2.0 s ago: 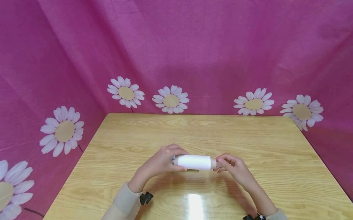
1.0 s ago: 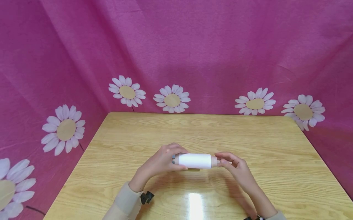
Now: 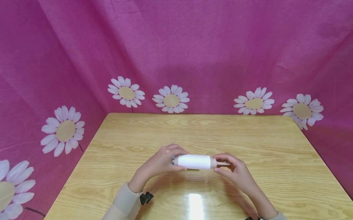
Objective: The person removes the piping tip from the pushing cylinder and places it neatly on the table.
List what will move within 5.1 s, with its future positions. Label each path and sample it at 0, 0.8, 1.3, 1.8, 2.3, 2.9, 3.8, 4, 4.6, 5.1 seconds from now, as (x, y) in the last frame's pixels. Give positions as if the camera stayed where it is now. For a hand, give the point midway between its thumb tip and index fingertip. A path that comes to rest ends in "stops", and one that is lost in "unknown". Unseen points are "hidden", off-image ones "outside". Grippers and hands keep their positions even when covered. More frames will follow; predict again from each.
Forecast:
white piping cylinder with pink plunger: (189, 161) (189, 162) (188, 162) (189, 162) (188, 163) (187, 162) (187, 162) (186, 162) (183, 168) (183, 176)

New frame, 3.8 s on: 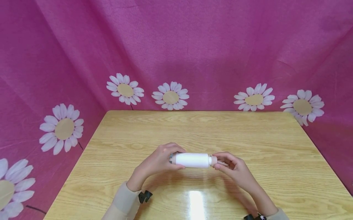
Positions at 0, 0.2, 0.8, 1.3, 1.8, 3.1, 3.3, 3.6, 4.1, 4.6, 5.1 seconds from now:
white piping cylinder with pink plunger: (186, 159) (186, 160) (183, 165) (182, 174) (182, 178) (181, 181) (182, 181) (182, 184) stops
pink screw ring: (214, 160) (214, 160) (217, 161) (218, 162) (217, 162) (217, 163) (217, 162) (217, 162) (215, 162) (211, 162) (206, 163)
long pink piping tip: (221, 162) (221, 162) (224, 162) (224, 163) (223, 163) (223, 164) (224, 164) (224, 164) (222, 164) (218, 163) (213, 164)
left hand: (187, 159) (187, 159) (184, 164) (183, 172) (182, 177) (182, 179) (183, 176) (183, 168) (191, 163) (201, 161) (206, 162)

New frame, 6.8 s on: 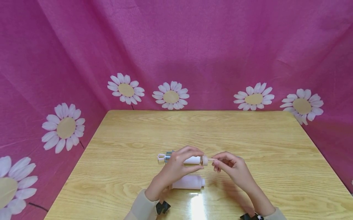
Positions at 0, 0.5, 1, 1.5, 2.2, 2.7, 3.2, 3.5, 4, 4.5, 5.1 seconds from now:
pink screw ring: (205, 161) (205, 161) (205, 162) (206, 161) (206, 162) (206, 162) (208, 161) (210, 161) (221, 161) (230, 166) (238, 173)
long pink piping tip: (210, 160) (208, 161) (207, 161) (205, 161) (204, 162) (203, 162) (202, 160) (201, 161) (203, 164) (209, 169) (218, 175)
left hand: (205, 159) (204, 160) (203, 160) (204, 160) (204, 160) (203, 160) (200, 159) (199, 159) (202, 162) (207, 168) (217, 173)
right hand: (214, 158) (211, 160) (211, 160) (207, 157) (207, 158) (208, 158) (209, 158) (211, 158) (222, 158) (231, 163) (237, 170)

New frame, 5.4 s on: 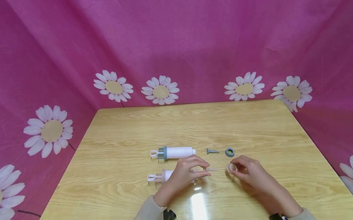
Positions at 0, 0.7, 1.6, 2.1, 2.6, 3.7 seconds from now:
long pink piping tip: (211, 169) (217, 174) stops
left hand: (210, 168) (219, 171) (214, 175) stops

